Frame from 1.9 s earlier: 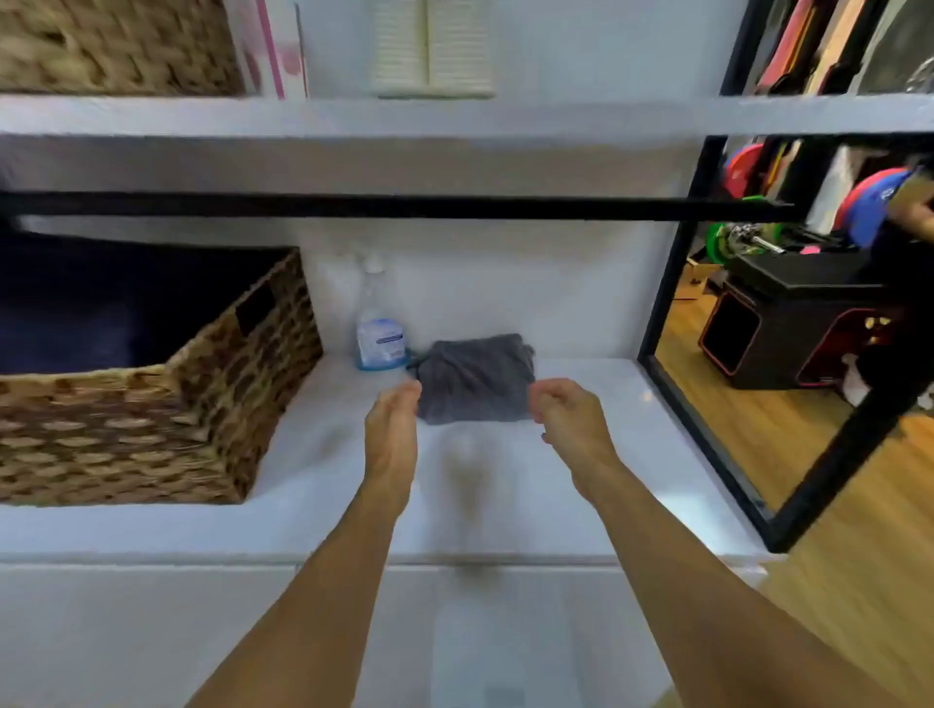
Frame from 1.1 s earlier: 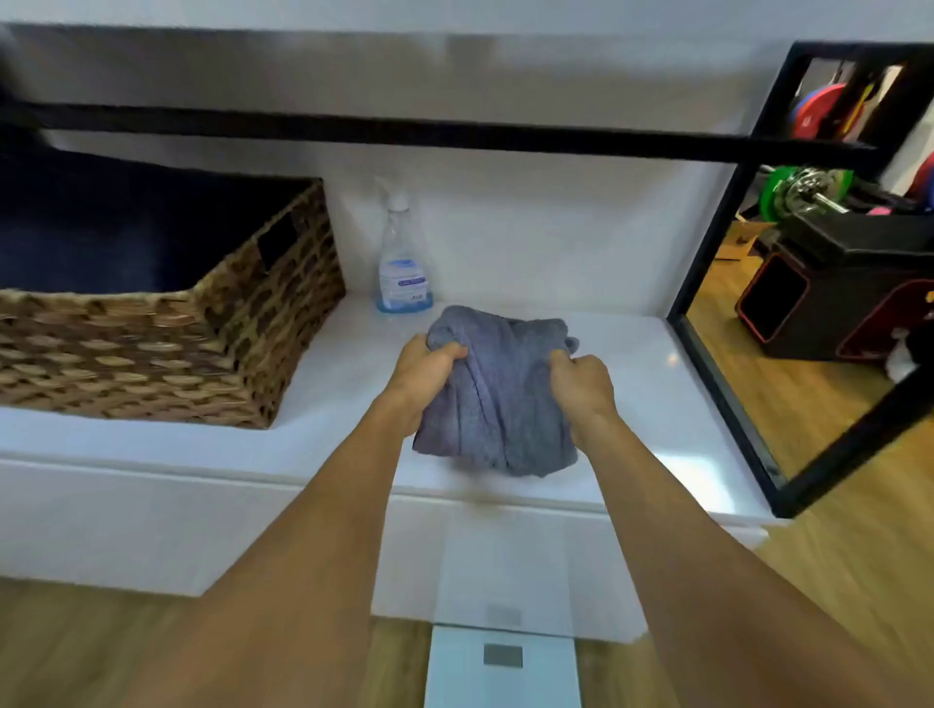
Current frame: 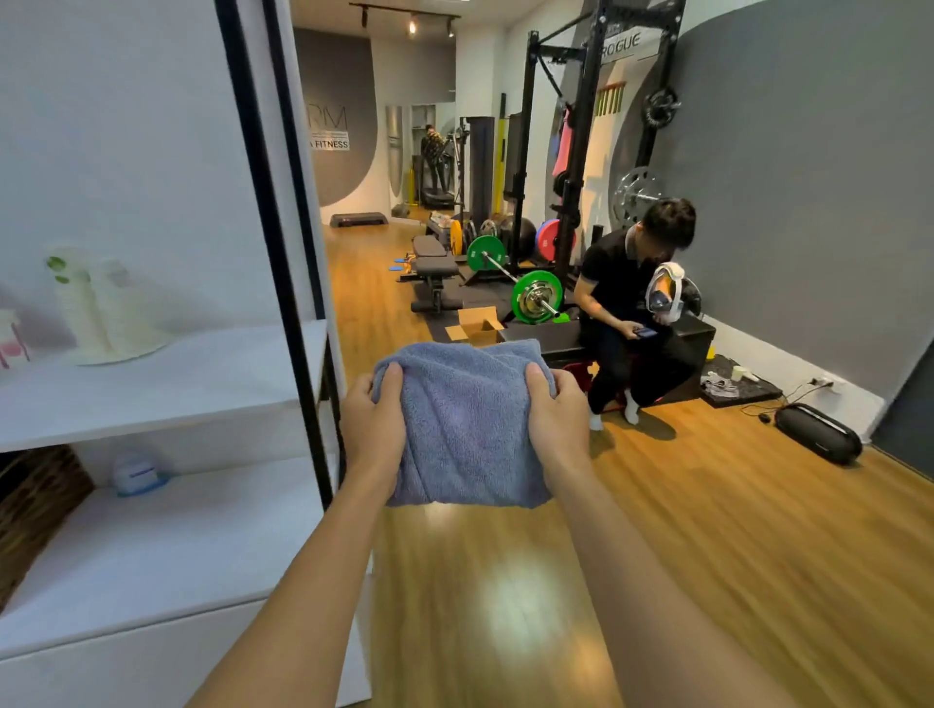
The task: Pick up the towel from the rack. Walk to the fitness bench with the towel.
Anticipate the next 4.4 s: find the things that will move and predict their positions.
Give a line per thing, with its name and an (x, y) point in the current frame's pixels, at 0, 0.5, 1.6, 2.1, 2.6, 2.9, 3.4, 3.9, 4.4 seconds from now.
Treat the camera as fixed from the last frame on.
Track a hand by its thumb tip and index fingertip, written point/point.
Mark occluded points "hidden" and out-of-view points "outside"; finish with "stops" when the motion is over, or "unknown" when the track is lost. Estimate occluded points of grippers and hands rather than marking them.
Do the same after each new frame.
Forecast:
gray towel: (466, 423) (499, 274) (408, 195) (383, 186) (369, 179) (365, 180) (378, 182) (401, 194) (415, 218)
left hand: (392, 358)/(403, 381) (459, 241)/(463, 256) (390, 179)/(390, 187) (367, 172)/(368, 180) (357, 169)/(357, 173) (353, 171)/(354, 175) (371, 174)/(371, 177) (400, 189)/(398, 192) (416, 217)/(418, 221)
right hand: (532, 359)/(526, 374) (531, 238)/(528, 248) (422, 180)/(421, 185) (394, 174)/(394, 177) (378, 169)/(379, 173) (373, 171)/(374, 174) (381, 175)/(387, 179) (404, 191)/(406, 192) (414, 222)/(414, 220)

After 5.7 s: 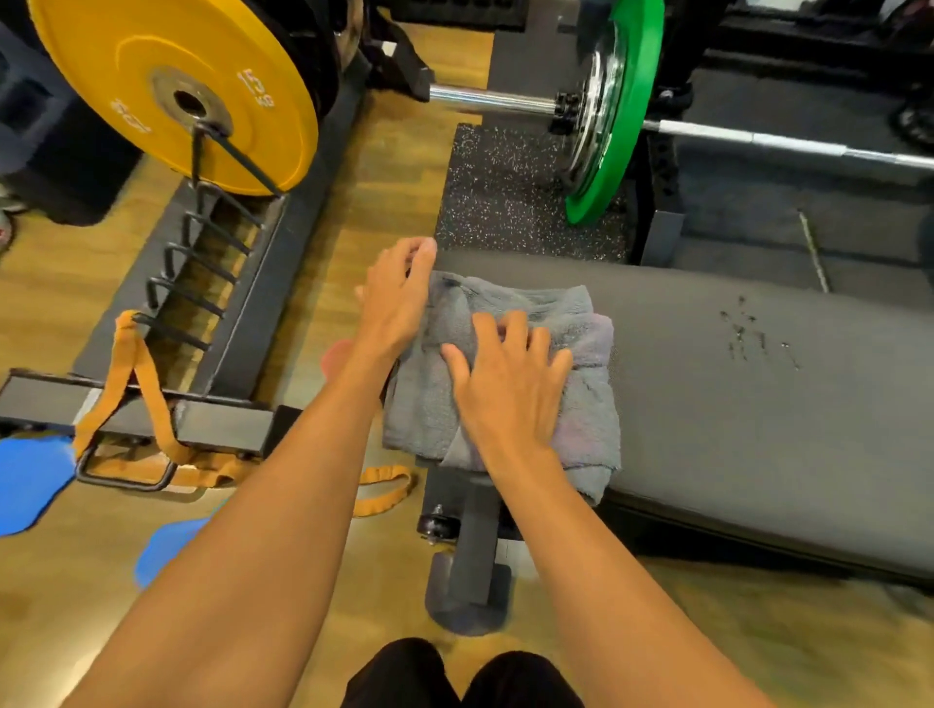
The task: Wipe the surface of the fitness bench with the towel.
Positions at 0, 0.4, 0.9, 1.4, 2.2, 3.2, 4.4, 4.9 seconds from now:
gray towel: (501, 382) (481, 275) (520, 437) (539, 277) (617, 286) (731, 326) outside (901, 362)
left hand: (428, 242)/(439, 252) (387, 200)/(414, 216) (485, 240)/(483, 232) (476, 216)/(468, 206) (582, 242)/(561, 211) (686, 235)/(661, 225) (930, 311)/(888, 297) (886, 266)/(853, 284)
right hand: (448, 344)/(480, 329) (425, 218)/(443, 218) (464, 384)/(494, 395) (492, 221)/(516, 238) (582, 218)/(594, 232) (696, 259)/(703, 273) (930, 478)/(930, 506) (890, 289)/(877, 303)

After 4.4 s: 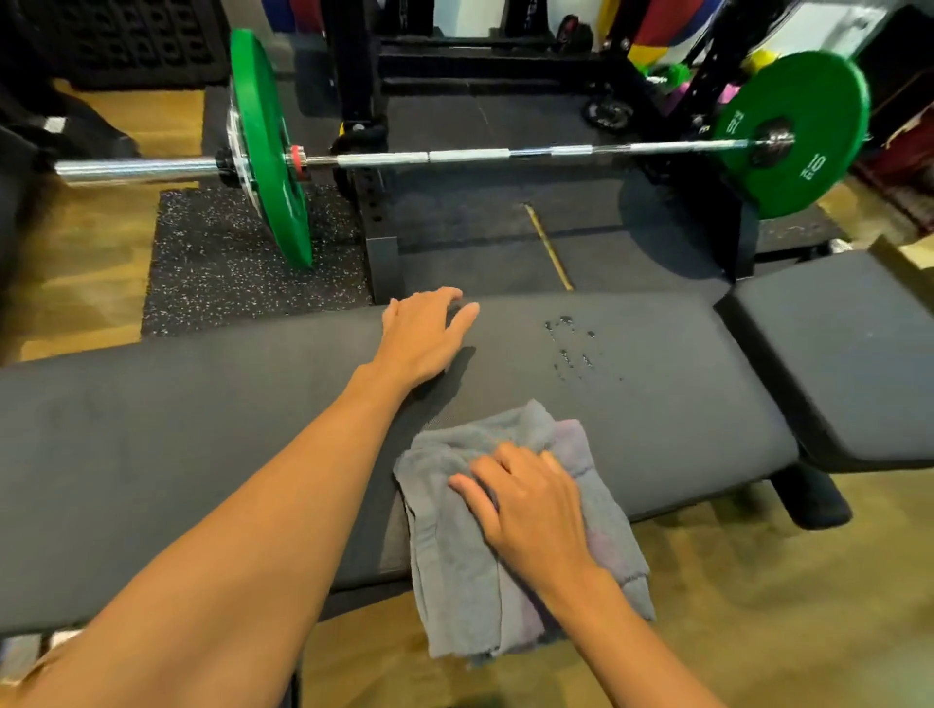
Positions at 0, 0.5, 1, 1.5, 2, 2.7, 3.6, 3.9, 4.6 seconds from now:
gray towel: (518, 528) (483, 348) (549, 436) (566, 424) (568, 327) (670, 423) (685, 359) (691, 341) (716, 381)
left hand: (468, 302)/(458, 293) (436, 269)/(438, 287) (484, 279)/(479, 298) (501, 286)/(489, 297) (506, 276)/(494, 297) (590, 278)/(577, 277) (632, 265)/(629, 289) (638, 259)/(627, 264) (661, 273)/(636, 293)
right hand: (461, 469)/(481, 491) (441, 290)/(451, 301) (510, 362)/(522, 384) (520, 369)/(536, 382) (527, 266)/(540, 286) (624, 357)/(644, 380) (654, 298)/(664, 318) (656, 283)/(662, 298) (678, 319)/(700, 339)

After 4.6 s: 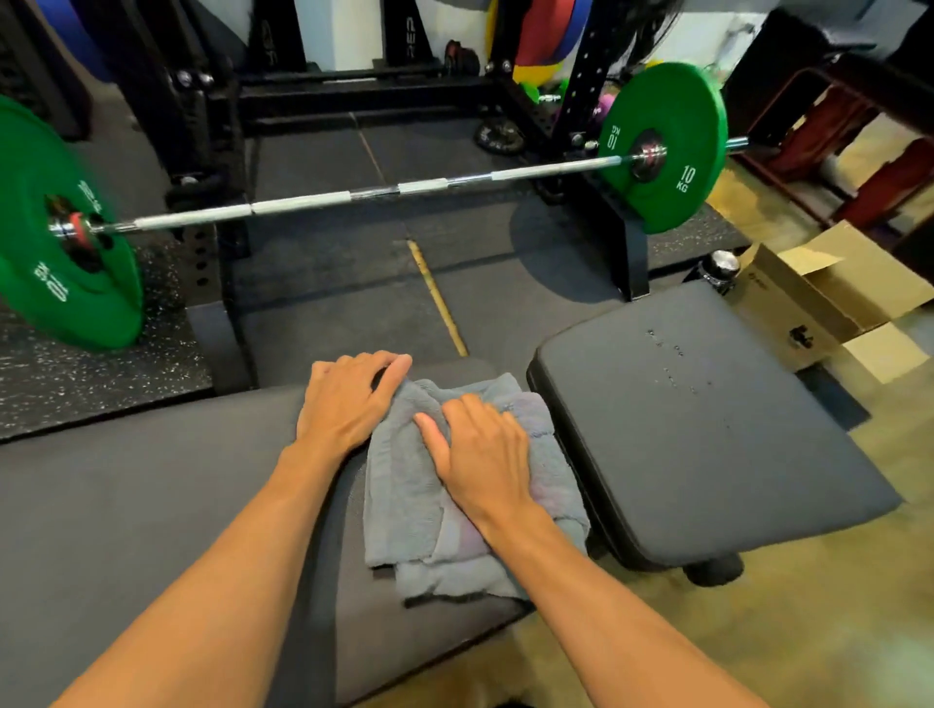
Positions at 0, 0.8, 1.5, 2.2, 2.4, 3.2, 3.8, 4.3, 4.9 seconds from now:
gray towel: (470, 489) (689, 463) (656, 446) (648, 353) (744, 474) (750, 416) (708, 318) (788, 410) (779, 318)
left hand: (401, 357)/(405, 371) (579, 335)/(576, 348) (579, 316)/(565, 334) (589, 307)/(559, 303) (620, 315)/(588, 304) (663, 302)/(633, 289) (667, 299)/(633, 278) (744, 327)/(701, 315) (757, 283)/(735, 251)
right hand: (422, 413)/(452, 434) (615, 429)/(624, 420) (590, 409)/(596, 402) (600, 307)/(607, 320) (679, 419)/(683, 429) (694, 364)/(694, 373) (659, 267)/(663, 287) (739, 350)/(732, 354) (834, 233)/(839, 256)

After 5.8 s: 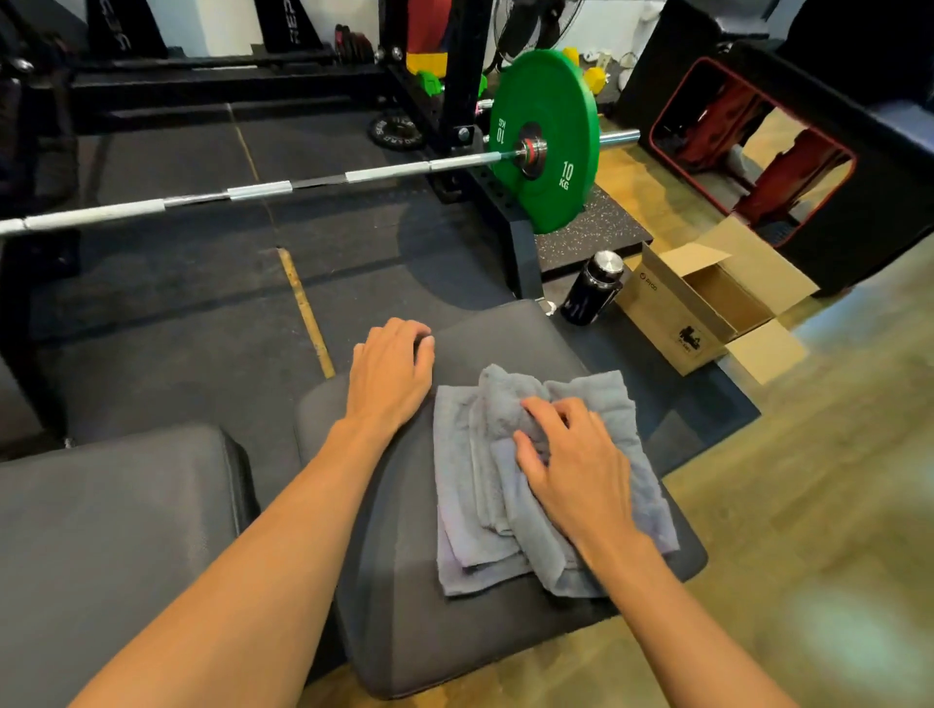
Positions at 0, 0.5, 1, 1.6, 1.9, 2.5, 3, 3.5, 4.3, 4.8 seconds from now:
gray towel: (546, 479) (507, 345) (630, 519) (510, 369) (583, 563) (461, 391) (466, 511) (410, 467) (362, 439) (166, 551)
left hand: (424, 337)/(426, 337) (414, 312)/(410, 295) (427, 330)/(418, 363) (396, 326)/(409, 332) (370, 375)/(367, 362) (345, 364)/(351, 337) (321, 374)/(343, 373) (314, 395)/(305, 368) (265, 385)/(285, 400) outside/(4, 466)
right hand: (517, 431)/(526, 408) (462, 311)/(475, 300) (559, 484)/(572, 452) (429, 328)/(452, 321) (487, 510)/(510, 501) (364, 334)/(390, 337) (370, 480)/(401, 487) (324, 399)/(337, 403) (272, 352)/(302, 371) (41, 507)/(117, 471)

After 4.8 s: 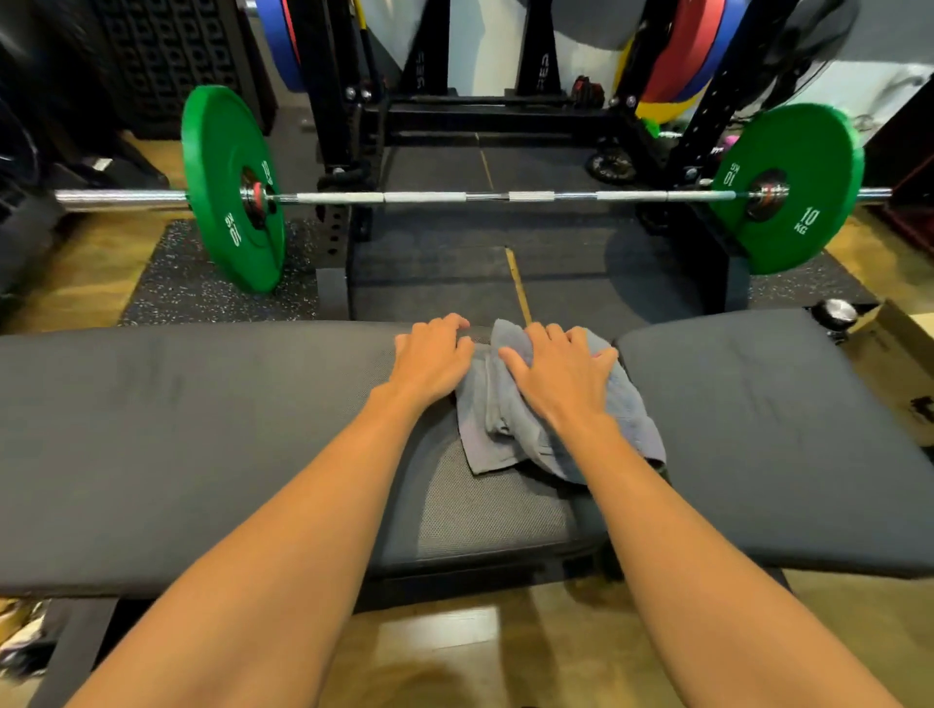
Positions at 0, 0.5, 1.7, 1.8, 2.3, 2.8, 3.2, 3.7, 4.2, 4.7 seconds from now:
gray towel: (556, 401) (544, 383) (499, 360) (492, 403) (443, 392) (416, 477) (396, 374) (345, 471) (331, 370) (283, 504)
left hand: (460, 337)/(464, 324) (448, 331)/(454, 318) (406, 313)/(410, 304) (386, 320)/(391, 312) (335, 328)/(345, 318) (295, 354)/(315, 349) (276, 358)/(300, 333) (220, 357)/(243, 331) (185, 353)/(211, 328) (160, 347)/(187, 335)
right hand: (505, 347)/(528, 344) (500, 325)/(519, 338) (439, 320)/(455, 317) (432, 363)/(448, 356) (395, 333)/(416, 336) (358, 423)/(382, 416) (343, 322)/(367, 321) (292, 411)/(320, 407) (286, 313)/(312, 317) (237, 434)/(267, 434)

